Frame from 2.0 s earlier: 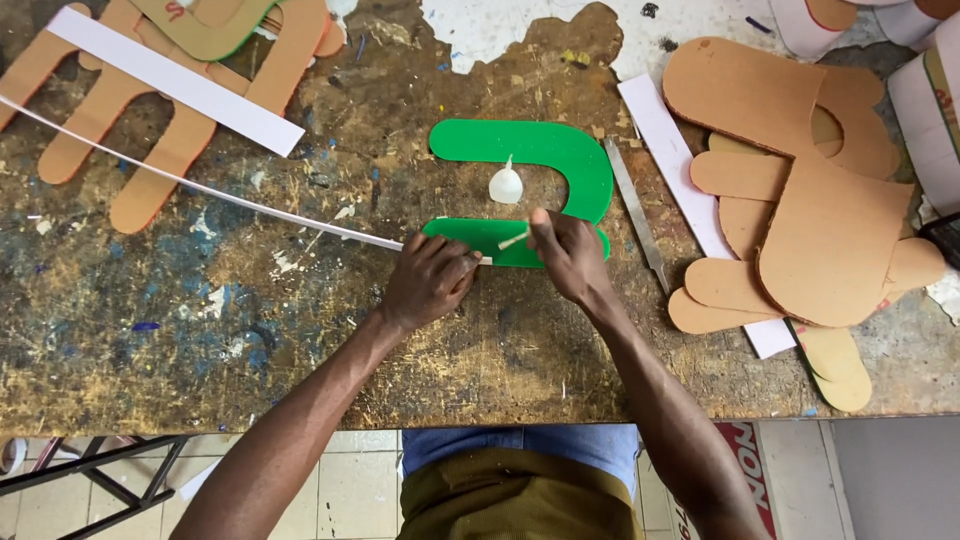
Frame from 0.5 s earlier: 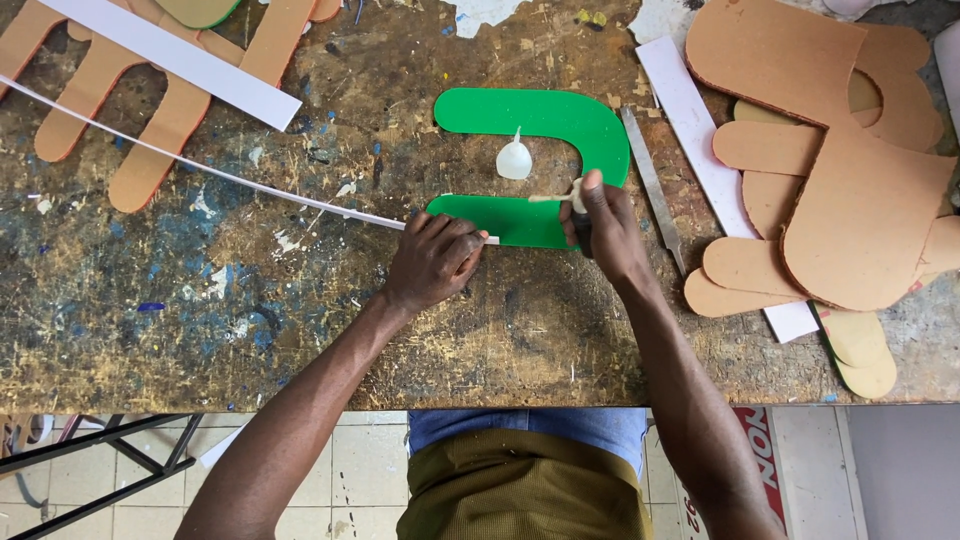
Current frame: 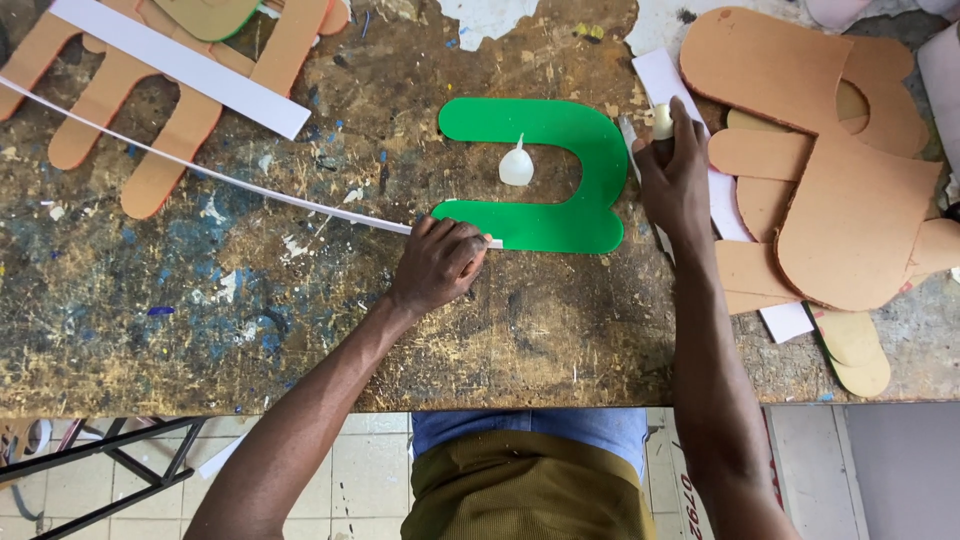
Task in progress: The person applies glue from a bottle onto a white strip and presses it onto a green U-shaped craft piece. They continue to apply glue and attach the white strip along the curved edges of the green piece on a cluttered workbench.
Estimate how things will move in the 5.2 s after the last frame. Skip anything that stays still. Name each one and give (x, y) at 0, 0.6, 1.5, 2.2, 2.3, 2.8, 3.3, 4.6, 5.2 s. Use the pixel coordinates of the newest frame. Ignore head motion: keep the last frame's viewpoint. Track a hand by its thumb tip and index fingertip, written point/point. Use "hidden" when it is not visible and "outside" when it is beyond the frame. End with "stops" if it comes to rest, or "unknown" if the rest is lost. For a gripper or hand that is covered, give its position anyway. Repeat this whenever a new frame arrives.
green U-shaped letter piece: (603, 154) (603, 154) (603, 154) (607, 151) (609, 150) (619, 150) (628, 154) (634, 155) (639, 155)
long flexible white strip: (247, 187) (261, 185) (239, 184) (242, 186) (248, 187) (291, 198) (322, 208) (348, 214) (347, 214)
left hand: (475, 244)/(471, 258) (477, 242)/(476, 254) (476, 245)/(477, 254) (462, 255)/(482, 250) (464, 253)/(484, 249) (475, 251)/(484, 251) (474, 250)/(487, 245) stops
right hand: (641, 145)/(678, 102) (640, 157)/(659, 115) (569, 179)/(555, 174) (540, 203)/(533, 200) (540, 204)/(533, 200) (541, 202)/(536, 198) (543, 202)/(539, 200) stops

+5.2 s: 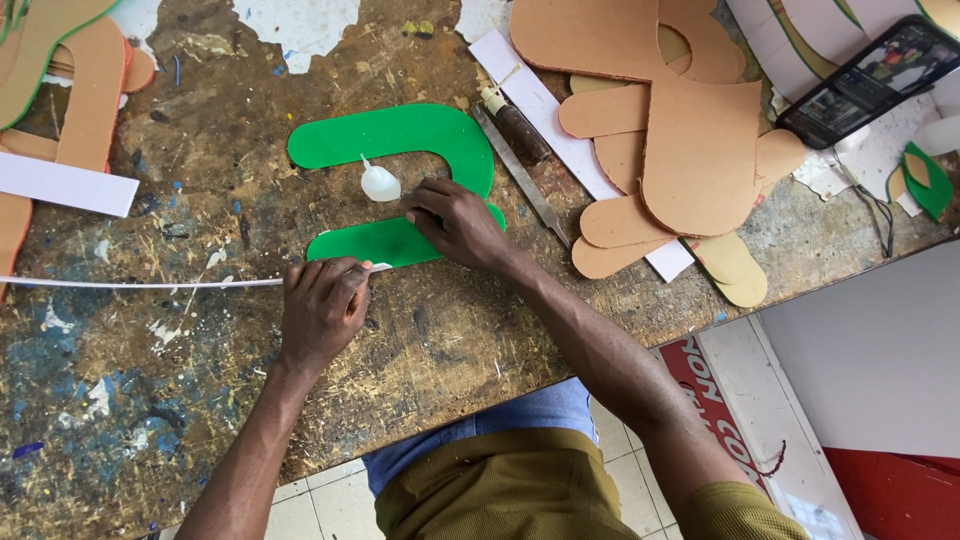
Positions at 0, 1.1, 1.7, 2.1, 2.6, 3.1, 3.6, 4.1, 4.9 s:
green U-shaped letter piece: (468, 150) (471, 148) (472, 148) (472, 148) (477, 137) (486, 117) (487, 117) (487, 116) (479, 111)
long flexible white strip: (195, 285) (207, 286) (210, 286) (216, 286) (228, 277) (245, 258) (245, 257) (241, 257) (189, 265)
left hand: (358, 276)/(368, 269) (363, 270)/(367, 272) (363, 269)/(366, 271) (364, 270)/(368, 270) (373, 258)/(376, 259) (391, 237)/(394, 238) (391, 238)/(395, 237) (390, 241)/(394, 236) (379, 247)/(387, 237)
right hand: (409, 211)/(407, 215) (412, 201)/(400, 197) (412, 206)/(401, 200) (414, 205)/(404, 198) (427, 190)/(416, 184) (445, 187)/(448, 173) (446, 178)/(451, 175) (444, 176)/(447, 170) (443, 175)/(444, 171)

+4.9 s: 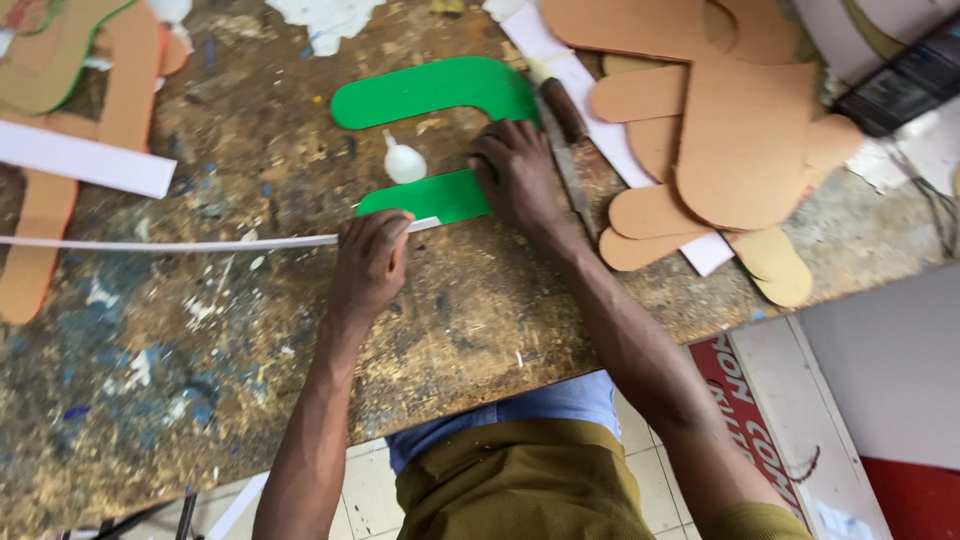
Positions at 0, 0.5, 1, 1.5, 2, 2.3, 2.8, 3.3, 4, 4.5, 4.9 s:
long flexible white strip: (219, 246) (188, 248) (175, 250) (136, 257) (142, 262) (147, 256) (223, 253) (227, 261) (245, 252) (253, 261) (257, 267)
white glue bottle with nozzle: (402, 162) (402, 162) (402, 162) (402, 162) (402, 162) (403, 162) (413, 162) (421, 170) (404, 172) (404, 177) (412, 170)
left hand: (402, 233)/(411, 223) (388, 236)/(379, 225) (384, 235)/(380, 236) (380, 234)/(375, 243) (390, 246)/(383, 265) (390, 248)/(382, 271) (397, 252)/(389, 260) (400, 272)/(396, 278) (392, 261)/(385, 261) (401, 279)/(388, 265) (401, 283)/(392, 271)
right hand: (469, 161)/(470, 157) (468, 166)/(467, 164) (465, 166)/(462, 164) (454, 194)/(424, 182) (443, 192)/(426, 177) (396, 179)/(392, 147) (393, 186)/(411, 149) (399, 172)/(413, 173) (379, 178)/(395, 177) (380, 188)/(391, 180) (385, 175)/(397, 176)

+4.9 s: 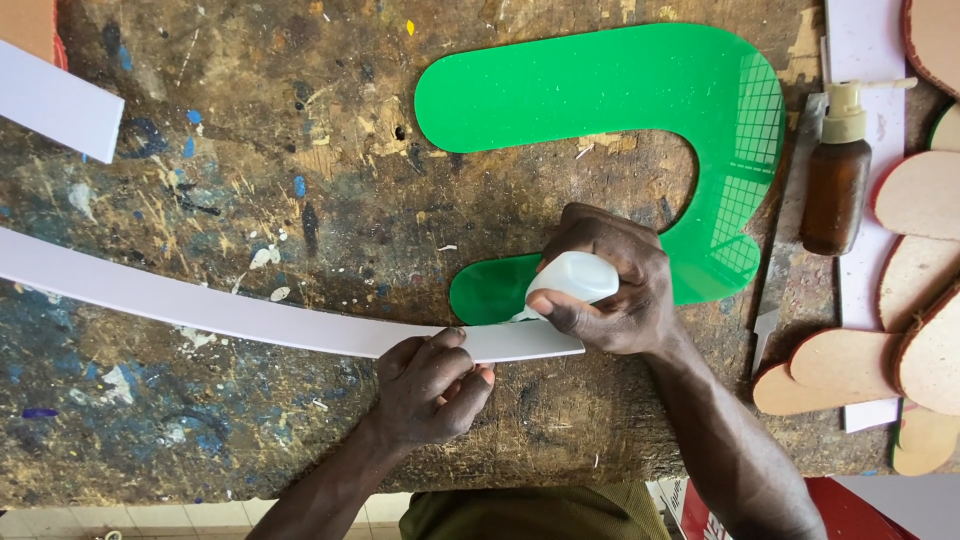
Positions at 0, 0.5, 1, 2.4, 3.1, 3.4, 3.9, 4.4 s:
green U-shaped letter piece: (738, 143) (738, 143) (738, 143) (738, 143) (736, 104) (740, 116) (738, 93) (729, 91)
long flexible white strip: (285, 326) (283, 325) (278, 321) (80, 384) (134, 411) (115, 411) (121, 387) (146, 393)
white glue bottle with nozzle: (571, 280) (593, 274) (638, 250) (575, 264) stops
left hand: (483, 363)/(485, 377) (489, 361)/(494, 368) (494, 362)/(501, 363) (487, 333)/(481, 361) (509, 338)/(514, 373) (518, 342)/(533, 361) (475, 328)/(477, 316) (482, 333)/(481, 320)
right hand: (530, 297)/(541, 277) (544, 281)/(561, 271) (618, 239)/(623, 233) (604, 269)/(685, 198) (655, 307)/(643, 289) (551, 347)/(528, 345) (557, 326)/(541, 329) (572, 341)/(542, 351)

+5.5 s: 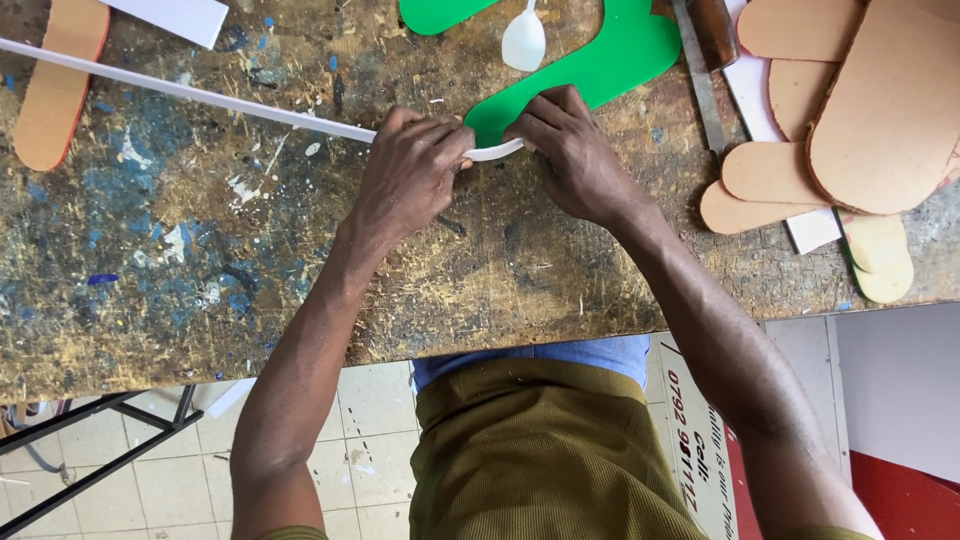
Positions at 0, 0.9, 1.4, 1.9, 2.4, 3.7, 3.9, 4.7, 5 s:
green U-shaped letter piece: (627, 27) (632, 39) (612, 39) (612, 52) (600, 64) (594, 81) stops
long flexible white strip: (262, 111) (267, 101) (250, 100) (296, 170) (306, 157) (330, 158) (333, 159) stops
left hand: (456, 154)/(469, 145) (448, 167)/(476, 136) (467, 164)/(479, 144) (504, 195)/(503, 193) (504, 198)/(505, 194) (521, 198)/(527, 188) stops
right hand: (543, 142)/(510, 139) (532, 151)/(511, 145) (544, 141)/(514, 143) (575, 172)/(529, 173) (581, 173)/(527, 173) (565, 170)/(559, 168) (568, 167)/(557, 175) stops

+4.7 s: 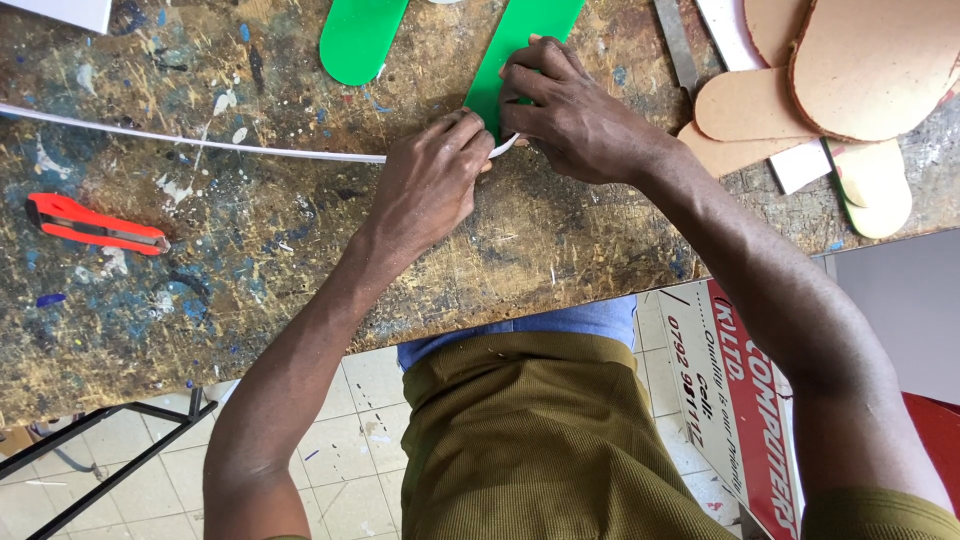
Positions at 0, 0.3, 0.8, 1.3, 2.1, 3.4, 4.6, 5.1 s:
green U-shaped letter piece: (542, 15) (543, 13) outside outside outside outside outside outside
long flexible white strip: (262, 150) (258, 149) (249, 149) (210, 136) (164, 120) (180, 119) (212, 118) (210, 114)
left hand: (483, 163)/(480, 161) (484, 162)/(480, 159) (484, 162)/(481, 163) (468, 156)/(488, 149) (511, 149)/(485, 153) (507, 146)/(485, 149) (482, 159)/(485, 148) (431, 140)/(450, 143)
right hand: (520, 119)/(513, 131) (514, 124)/(507, 133) (522, 122)/(507, 136) (521, 124)/(496, 132) (522, 129)/(505, 133) (537, 128)/(508, 126) (516, 132)/(503, 142) (517, 133)/(497, 142)

